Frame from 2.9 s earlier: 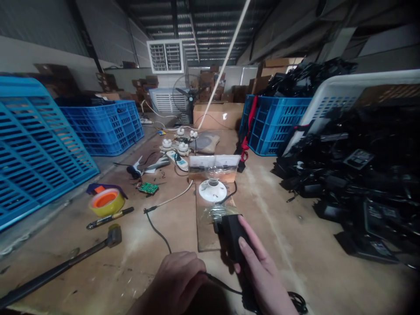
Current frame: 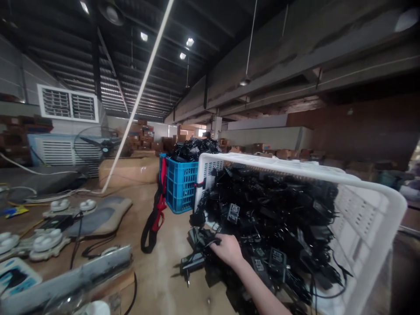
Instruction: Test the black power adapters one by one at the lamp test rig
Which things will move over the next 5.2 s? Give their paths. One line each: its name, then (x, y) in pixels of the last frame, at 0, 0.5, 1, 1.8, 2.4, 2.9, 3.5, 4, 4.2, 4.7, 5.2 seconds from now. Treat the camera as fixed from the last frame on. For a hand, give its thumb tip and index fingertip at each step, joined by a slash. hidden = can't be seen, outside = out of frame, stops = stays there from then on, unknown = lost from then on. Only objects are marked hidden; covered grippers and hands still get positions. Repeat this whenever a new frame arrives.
black power adapter: (193, 262) outside outside outside outside outside outside outside outside outside outside
right hand: (209, 241)/(214, 245) (179, 245)/(181, 251) outside unknown

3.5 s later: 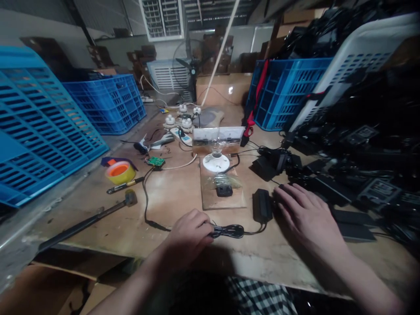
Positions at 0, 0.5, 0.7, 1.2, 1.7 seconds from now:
black power adapter: (262, 206) (259, 196) (261, 197) (271, 205) (256, 196)
black test lead cable: (146, 211) (146, 211) (146, 211) (146, 211) (157, 195)
left hand: (212, 236)/(211, 235) (221, 232)/(213, 234) (216, 226)/(214, 232) (208, 238)/(209, 245) (193, 222)/(193, 229)
right hand: (278, 201)/(273, 186) (239, 227)/(233, 225) (236, 227)/(230, 219) (246, 231)/(231, 227) (254, 194)/(253, 191)

